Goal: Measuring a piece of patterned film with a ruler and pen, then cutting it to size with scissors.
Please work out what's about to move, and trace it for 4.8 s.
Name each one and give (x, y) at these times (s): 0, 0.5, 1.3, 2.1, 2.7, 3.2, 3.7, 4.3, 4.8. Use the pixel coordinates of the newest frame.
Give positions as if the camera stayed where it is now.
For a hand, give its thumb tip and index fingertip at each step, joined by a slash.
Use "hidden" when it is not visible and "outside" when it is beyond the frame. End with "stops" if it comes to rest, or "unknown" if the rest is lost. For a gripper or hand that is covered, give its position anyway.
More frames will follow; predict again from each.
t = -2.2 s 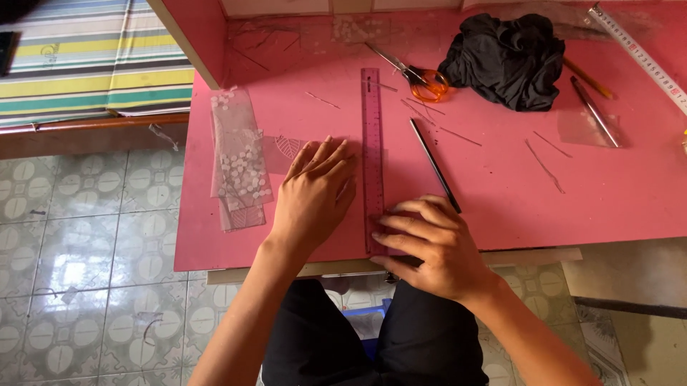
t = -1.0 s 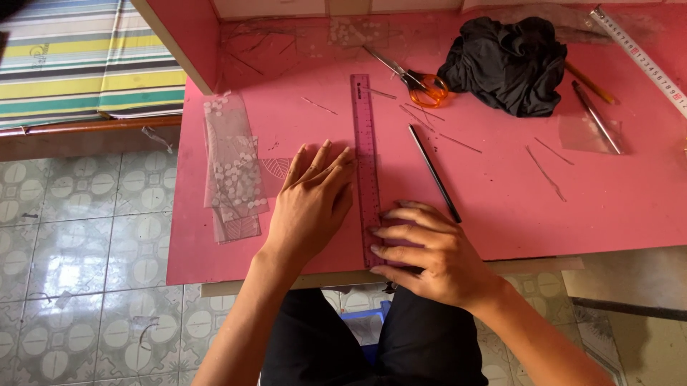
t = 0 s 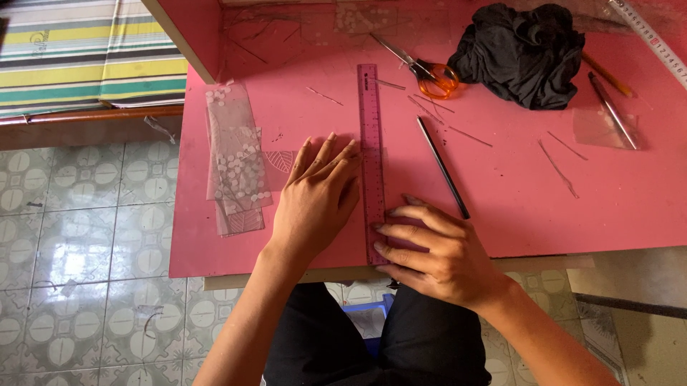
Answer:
black pen: (442, 167) (442, 167) (442, 167) (442, 167) (442, 167) (442, 167) (434, 164) (444, 127) (442, 123)
left hand: (359, 179)/(361, 161) (358, 180)/(360, 162) (359, 181)/(358, 162) (359, 180)/(358, 161) (353, 179)/(359, 158) (371, 184)/(370, 165) (379, 201)/(372, 166) stops
right hand: (375, 261)/(374, 251) (374, 261)/(374, 251) (375, 259)/(377, 250) (375, 259)/(375, 249) (376, 261)/(376, 249) (374, 265)/(380, 252) (424, 154)/(419, 145) (405, 141)/(401, 144) (402, 135)/(400, 138)

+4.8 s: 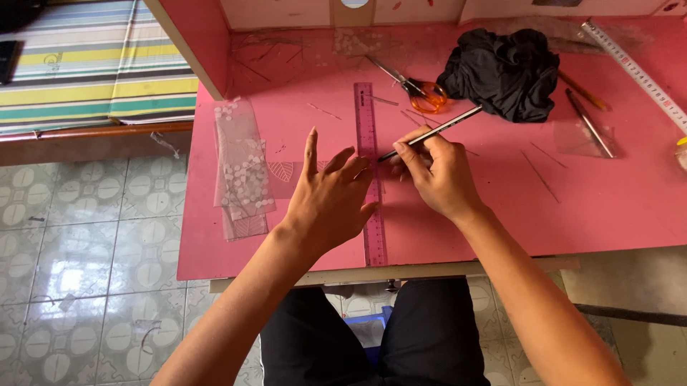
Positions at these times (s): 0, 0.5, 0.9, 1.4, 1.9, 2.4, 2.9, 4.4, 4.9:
pink transparent ruler: (369, 174) (370, 173) (369, 174) (369, 173) (369, 173) (384, 168) stops
black pen: (430, 133) (430, 131) (429, 142) (439, 157) (423, 117) (436, 148) (428, 138) stops
orange-handled scissors: (409, 86) (409, 86) (409, 86) (409, 86) (409, 86) (409, 86) (409, 86) (420, 80) (392, 22)
leaf-patterned film piece: (321, 179) (320, 178) (321, 179) (320, 179) (319, 178) (314, 176) (322, 165) outside outside
left hand: (374, 206)/(368, 175) (374, 206)/(366, 177) (373, 206)/(367, 174) (374, 208)/(366, 176) (373, 206)/(367, 175) (345, 189)/(341, 150) (326, 156)/(325, 153) outside outside
right hand: (395, 144)/(394, 147) (397, 141)/(395, 147) (396, 154)/(395, 161) (404, 169)/(401, 179) (388, 132)/(391, 135) (436, 162)/(458, 152) (397, 191)/(398, 158) (435, 89)/(434, 78) (384, 57)/(379, 30)

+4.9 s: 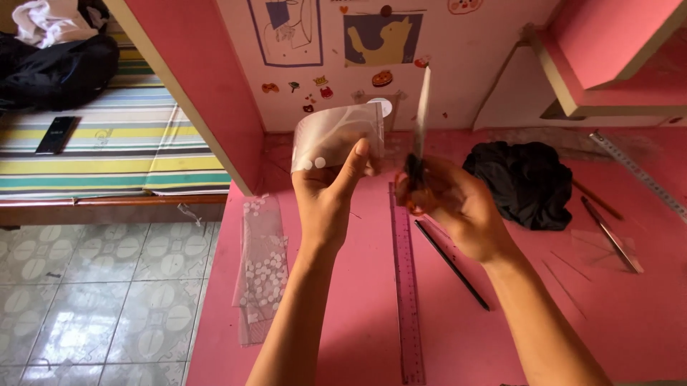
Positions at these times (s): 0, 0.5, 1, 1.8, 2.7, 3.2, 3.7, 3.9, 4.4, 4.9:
orange-handled scissors: (415, 163) (405, 194) (408, 202) (409, 198) (407, 197) (405, 196) (402, 195) stops
leaf-patterned film piece: (336, 135) (335, 140) (350, 146) (356, 148) (354, 147) (353, 147) stops
left hand: (367, 141)/(373, 143) (377, 151)/(374, 145) (388, 159)/(387, 154) (392, 162)/(391, 160) (392, 162)/(393, 163) (391, 160)/(386, 157) stops
right hand: (408, 193)/(404, 169) (389, 225)/(375, 184) (394, 225)/(382, 189) (393, 222)/(383, 206) (394, 217)/(385, 215) (391, 214)/(389, 223) (391, 215)/(383, 217) (388, 215)/(382, 218) (383, 216)/(382, 221) (379, 215)/(381, 221)

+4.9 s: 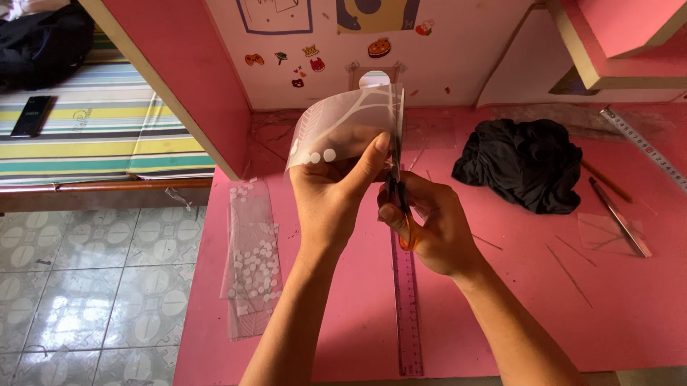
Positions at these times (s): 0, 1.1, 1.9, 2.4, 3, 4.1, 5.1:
leaf-patterned film piece: (340, 125) (337, 125) (324, 133) (322, 135) (319, 136) (334, 142) (337, 145)
left hand: (388, 139)/(381, 136) (388, 137)/(383, 135) (352, 127)/(360, 136) (351, 129)/(358, 135) (353, 125)/(361, 133) (369, 136)/(372, 140) (381, 138)/(384, 143)
right hand: (375, 203)/(377, 209) (373, 205)/(380, 214) (368, 209)/(365, 202) (368, 209)/(364, 196) (369, 211)/(367, 200) (377, 204)/(374, 212) (381, 201)/(383, 212)

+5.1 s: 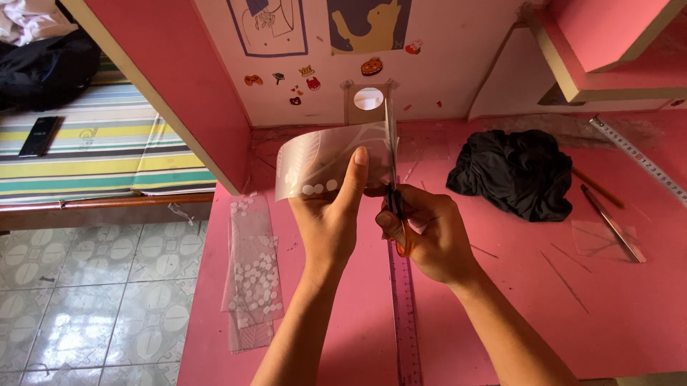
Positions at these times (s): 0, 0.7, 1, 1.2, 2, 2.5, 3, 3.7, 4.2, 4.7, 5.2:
orange-handled scissors: (394, 191) (409, 173) (440, 152) (442, 160) (434, 192) stops
leaf-patterned film piece: (330, 161) (331, 157) (334, 155) (330, 158) (368, 174) (446, 161) (396, 137) (400, 136) (402, 150) (402, 156) (401, 157)
left hand: (370, 153)/(374, 158) (363, 149)/(371, 159) (372, 153)/(356, 119) (381, 163)/(331, 104) (418, 207)/(421, 163) (394, 213)/(398, 212) (340, 146)/(341, 149) (322, 143)/(333, 150) (315, 143)/(321, 144) stops
right hand: (374, 212)/(377, 223) (389, 195)/(397, 220) (424, 172)/(409, 151) (428, 179)/(426, 163) (447, 174)/(447, 180) (461, 156)/(494, 115) (453, 157)/(471, 128) (472, 149)/(493, 128) (472, 161)/(485, 154) (467, 169)/(482, 171) (467, 170)/(481, 175)

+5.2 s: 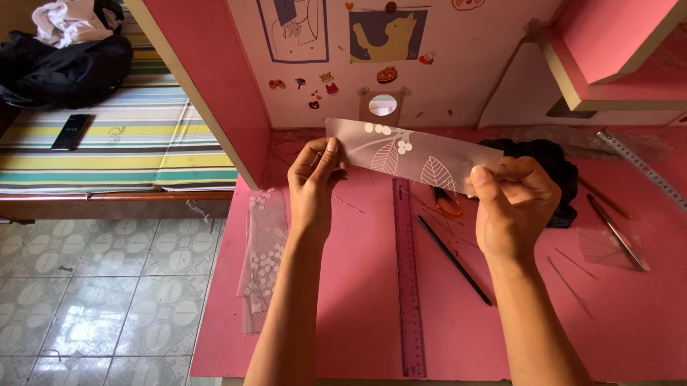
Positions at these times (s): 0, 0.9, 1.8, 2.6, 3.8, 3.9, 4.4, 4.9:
pink transparent ruler: (407, 273) (408, 287) (378, 293) (385, 278) stops
leaf-patterned film piece: (412, 157) (362, 274) (364, 287) (370, 285) (372, 279) (371, 275) stops
left hand: (334, 143)/(342, 146) (348, 234)/(349, 216) (355, 303)/(365, 267) (358, 303)/(369, 266) (371, 271)/(375, 242) (370, 271)/(374, 239) (372, 266)/(373, 230) (372, 266)/(374, 230)
right hand: (473, 171)/(487, 175) outside/(407, 349) outside/(377, 362) outside/(386, 349) (386, 382)/(389, 364) (386, 378)/(388, 357) stops

